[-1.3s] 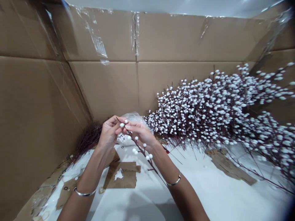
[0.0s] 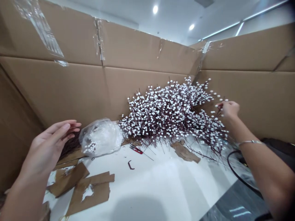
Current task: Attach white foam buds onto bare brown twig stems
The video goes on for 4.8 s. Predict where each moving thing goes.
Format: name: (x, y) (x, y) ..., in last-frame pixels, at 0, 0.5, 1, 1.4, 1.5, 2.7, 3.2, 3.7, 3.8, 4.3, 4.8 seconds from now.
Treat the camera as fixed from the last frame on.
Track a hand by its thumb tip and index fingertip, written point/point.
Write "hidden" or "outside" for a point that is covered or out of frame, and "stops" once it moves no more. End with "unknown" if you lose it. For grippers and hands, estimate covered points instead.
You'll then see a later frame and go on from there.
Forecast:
bare brown twig stem: hidden hidden hidden hidden hidden hidden (64, 136) (36, 115) (35, 105) (48, 90) (71, 91)
narrow cardboard glue strip: (100, 179) (100, 179) (100, 179) (100, 179) (100, 179) (102, 182) (100, 177) (96, 131) (94, 122) (99, 111) (104, 108)
left hand: (72, 126)/(75, 123) (79, 138)/(79, 134) (45, 169)/(46, 166) (42, 171)/(42, 173) (43, 168)/(42, 171) unknown

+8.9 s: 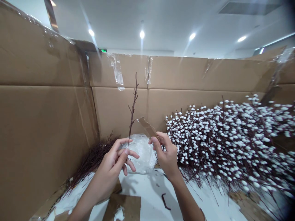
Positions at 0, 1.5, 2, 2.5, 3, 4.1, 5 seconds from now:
bare brown twig stem: (133, 110) (112, 103) (113, 104) (113, 108) (127, 112) (137, 116) (145, 118)
narrow cardboard glue strip: (147, 127) (128, 203) (128, 204) (139, 158) (151, 125) (152, 124) (156, 124)
left hand: (130, 148)/(131, 142) (115, 140)/(115, 134) (115, 139)/(116, 134) (117, 140)/(117, 136) (125, 144)/(126, 141) (131, 148)/(132, 145) (133, 151)/(136, 148)
right hand: (154, 139)/(153, 136) (140, 205)/(138, 207) (140, 207)/(139, 209) (148, 164)/(147, 166) (155, 136)/(156, 134) (157, 134)/(157, 132) (162, 134)/(161, 131)

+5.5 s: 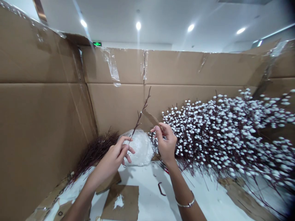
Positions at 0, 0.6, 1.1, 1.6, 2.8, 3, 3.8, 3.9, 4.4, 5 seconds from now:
bare brown twig stem: (141, 114) (139, 114) (139, 113) (139, 113) (142, 115) (142, 115) (146, 118) stops
narrow cardboard glue strip: (151, 118) (150, 120) (151, 120) (159, 116) (157, 117) (158, 117) (165, 115) (164, 116) (163, 116) (166, 114)
right hand: (157, 128)/(156, 126) (157, 129)/(156, 126) (157, 129)/(157, 126) (164, 126)/(163, 125) (162, 126)/(161, 124) (163, 126)/(162, 124) (166, 124)/(167, 123) (166, 124)/(167, 124) (165, 125)/(166, 124) (168, 125)/(169, 123)

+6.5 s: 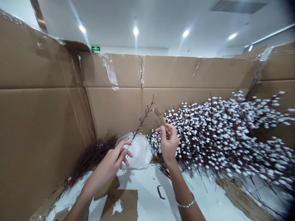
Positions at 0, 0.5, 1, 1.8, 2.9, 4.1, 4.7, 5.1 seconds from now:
left hand: (128, 148)/(132, 147) (129, 148)/(132, 147) (128, 148)/(131, 146) (127, 147)/(130, 145) (122, 146)/(125, 143) (125, 149)/(129, 148) stops

